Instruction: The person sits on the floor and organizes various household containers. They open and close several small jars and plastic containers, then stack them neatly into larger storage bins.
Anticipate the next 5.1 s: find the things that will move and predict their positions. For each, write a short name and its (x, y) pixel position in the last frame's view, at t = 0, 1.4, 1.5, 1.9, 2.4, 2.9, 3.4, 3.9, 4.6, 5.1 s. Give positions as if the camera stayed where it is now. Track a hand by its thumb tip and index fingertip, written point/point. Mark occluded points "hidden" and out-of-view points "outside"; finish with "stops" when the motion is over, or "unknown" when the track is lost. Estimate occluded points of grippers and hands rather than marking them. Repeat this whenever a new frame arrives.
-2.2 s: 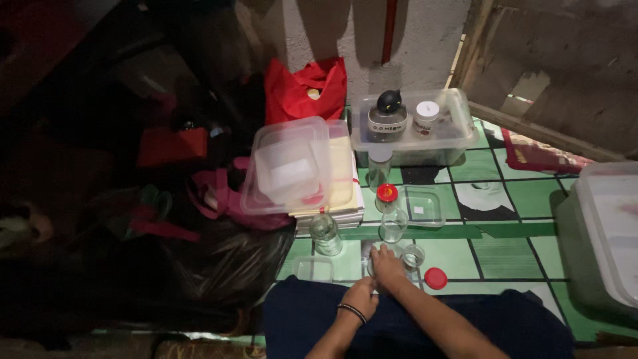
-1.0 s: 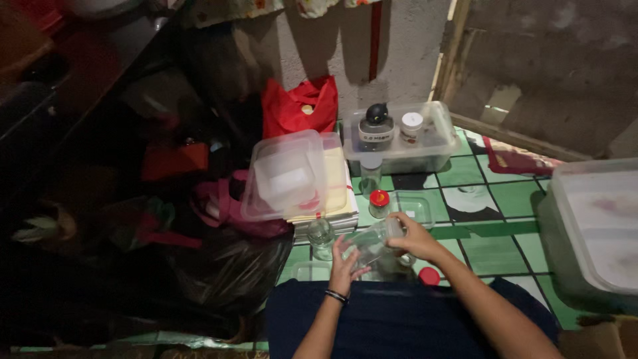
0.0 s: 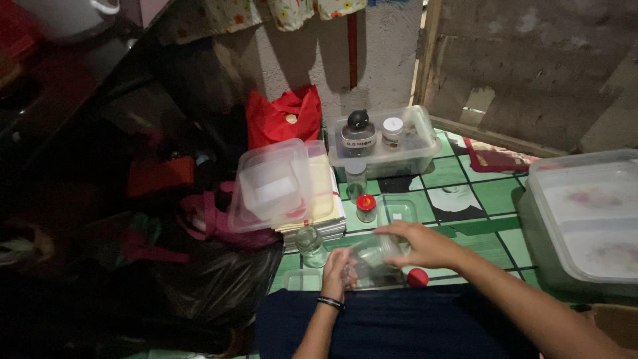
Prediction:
tall clear plastic jar: (367, 256) (373, 241) (380, 218) (383, 175) (383, 180) stops
round translucent jar lid: (391, 248) (396, 231) (402, 204) (390, 167) (384, 172) stops
small jar with yellow label: (394, 260) (394, 260) (394, 260) (394, 260) (394, 260) (394, 260) (377, 255) (352, 260) (353, 274) (360, 284)
small red jar lid: (418, 278) (418, 278) (418, 278) (418, 278) (418, 278) (411, 274) (400, 281) (390, 271) (374, 253) (368, 266)
left hand: (342, 253)/(350, 252) (362, 251)/(352, 239) (363, 250)/(350, 234) (362, 264)/(350, 252) (368, 274)/(363, 261) (386, 270)/(371, 248) (387, 260)/(371, 243) (345, 251)/(347, 246) (346, 265)/(354, 260) (356, 274)/(363, 271)
right hand: (387, 264)/(372, 231) (393, 232)/(387, 212) (395, 204)/(399, 183) (381, 169)/(393, 150) (375, 184)/(383, 165) (410, 289)/(412, 279) (400, 290)/(400, 259) (390, 284)/(386, 263) (377, 269)/(370, 242) (374, 284)/(360, 256)

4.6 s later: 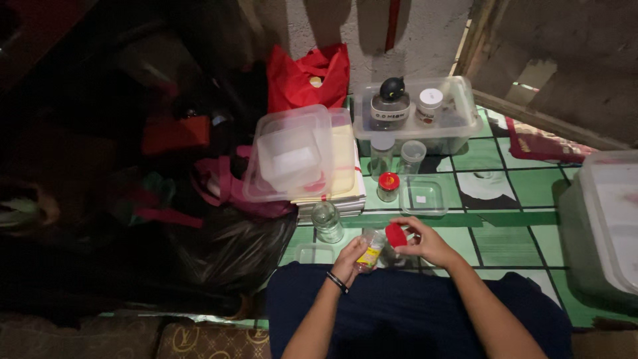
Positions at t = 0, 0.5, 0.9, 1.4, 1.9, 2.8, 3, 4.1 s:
small jar with yellow label: (370, 252) (375, 263) (373, 266) (376, 265) (375, 268) (374, 258) (373, 255) (413, 141)
small red jar lid: (396, 235) (388, 248) (387, 256) (387, 248) (389, 255) (382, 244) (384, 241) (414, 129)
left hand: (364, 244)/(373, 239) (373, 254)/(381, 251) (369, 253)/(381, 260) (374, 253)/(381, 254) (373, 253)/(383, 261) (388, 269)/(383, 263) (390, 266)/(381, 248) (378, 249)/(370, 230)
right hand: (397, 253)/(392, 224) (393, 268)/(381, 237) (398, 272)/(379, 247) (390, 259)/(386, 242) (389, 254)/(396, 255) (382, 246)/(383, 237) (380, 243)/(382, 233) (404, 137)/(418, 111)

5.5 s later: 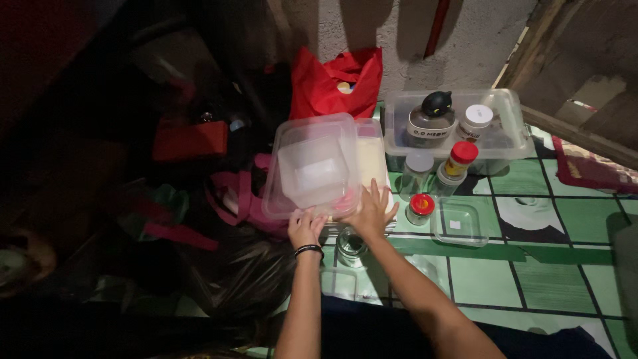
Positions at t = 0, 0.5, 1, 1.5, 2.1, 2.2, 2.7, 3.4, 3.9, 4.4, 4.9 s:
large glass jar: (351, 246) (351, 246) (351, 246) (353, 263) (465, 274) (477, 282) (485, 298) (491, 303) (519, 202) (476, 184) (482, 186)
orange-red jar lid: (344, 202) (356, 199) (349, 238) (356, 253) (488, 265) (498, 271) (524, 298) (518, 296) (541, 190) (487, 167) (495, 170)
clear square container with white sticker: (460, 222) (460, 222) (460, 222) (460, 222) (460, 222) (460, 222) (460, 222) (460, 222) (460, 222) (457, 226) (452, 243)
left hand: (308, 212)/(306, 209) (306, 209)/(302, 205) (309, 222)/(304, 214) (376, 263)/(353, 237) (494, 316)/(468, 254) (505, 327)/(483, 261) (524, 349)/(505, 287) (530, 350)/(516, 283) (473, 288)/(455, 245) (461, 259)/(452, 238) (454, 271)/(438, 249)
right hand: (338, 223)/(361, 187) (343, 211)/(366, 190) (350, 257)/(354, 223) (371, 276)/(349, 240) (507, 306)/(476, 251) (520, 301)/(535, 268) (558, 350)/(507, 284) (518, 320)/(525, 280) (535, 202)/(559, 176) (480, 175)/(493, 150) (431, 215)/(435, 193)

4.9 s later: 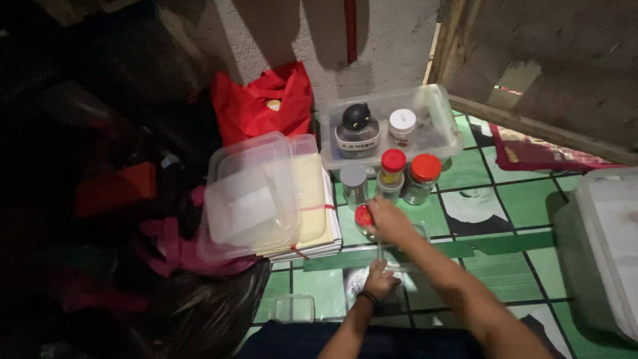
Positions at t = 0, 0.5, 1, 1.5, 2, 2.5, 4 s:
small glass jar with red and yellow lid: (366, 219) (396, 220) (444, 200) (449, 198) stops
small clear plastic tub: (293, 309) (293, 309) (293, 309) (293, 309) (294, 313) (329, 296) (381, 289)
clear square container with white sticker: (403, 247) (392, 264) (391, 256) (391, 255) (391, 255) (392, 260) (434, 267)
medium translucent rectangular tub: (242, 204) (242, 204) (242, 204) (242, 204) (242, 204) (242, 204) (349, 307)
left hand: (403, 278)/(389, 256) (388, 289)/(375, 268) (386, 279)/(376, 258) (314, 262)/(307, 245) (288, 320)/(281, 307) (316, 311)/(312, 300) (350, 351)/(357, 348)
right hand: (369, 226)/(370, 203) (390, 228)/(403, 207) (439, 205)/(451, 185) (430, 231)/(448, 205) (366, 349)/(358, 327) (396, 308)/(398, 296) (418, 280)/(420, 263)

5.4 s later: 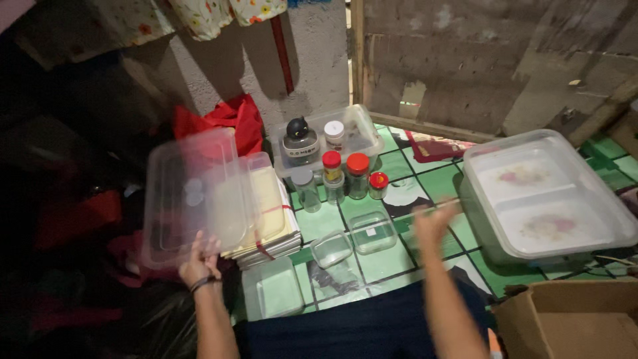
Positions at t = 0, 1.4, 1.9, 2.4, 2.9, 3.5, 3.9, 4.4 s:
large clear rectangular lid: (196, 196) (292, 248) (296, 309) (266, 337) (267, 335) (270, 336) (279, 336) (278, 334)
large clear rectangular container: (543, 194) (412, 222) (306, 316) (276, 343) (277, 343) (279, 344) (285, 343) (284, 342)
left hand: (199, 240)/(193, 239) (207, 298)/(210, 275) (195, 335)/(207, 316) outside/(185, 358) outside/(192, 356) outside/(177, 348) outside/(186, 346) outside
right hand: (422, 204)/(445, 194) (478, 225)/(476, 225) (374, 268)/(371, 275) (328, 297)/(334, 297) (327, 303)/(328, 266) (339, 302)/(337, 272) (345, 306)/(343, 276) (355, 291)/(349, 298)

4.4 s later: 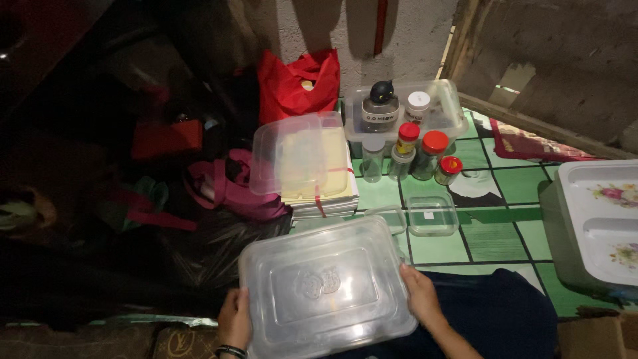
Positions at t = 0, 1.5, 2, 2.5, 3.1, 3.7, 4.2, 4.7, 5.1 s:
small clear plastic tub: (387, 219) (387, 219) (387, 219) (387, 219) hidden hidden (402, 222) stops
clear square container with white sticker: (432, 215) (432, 215) (432, 215) (433, 211) (477, 182) (446, 209) (447, 212) (454, 212) (457, 212)
large clear rectangular lid: (323, 286) (363, 282) (360, 278) (319, 255) (392, 223) (432, 226) stops
large clear rectangular container: (328, 294) (363, 289) (360, 285) (322, 260) (394, 229) (431, 233) stops
left hand: (244, 288)/(247, 295) (278, 230)/(283, 231) (278, 249)/(289, 244) (252, 271)/(262, 267) (329, 216)/(342, 214) (382, 214)/(371, 216) (405, 237)/(399, 213) (372, 206)/(357, 188) (281, 181)/(285, 190)
right hand: (405, 268)/(396, 273) (452, 210)/(445, 212) (426, 208)/(426, 214) (408, 234)/(403, 225) (504, 197)/(496, 190) (436, 230)/(435, 228) (437, 237)/(425, 213) (447, 232)/(436, 213) (446, 225)/(448, 202)

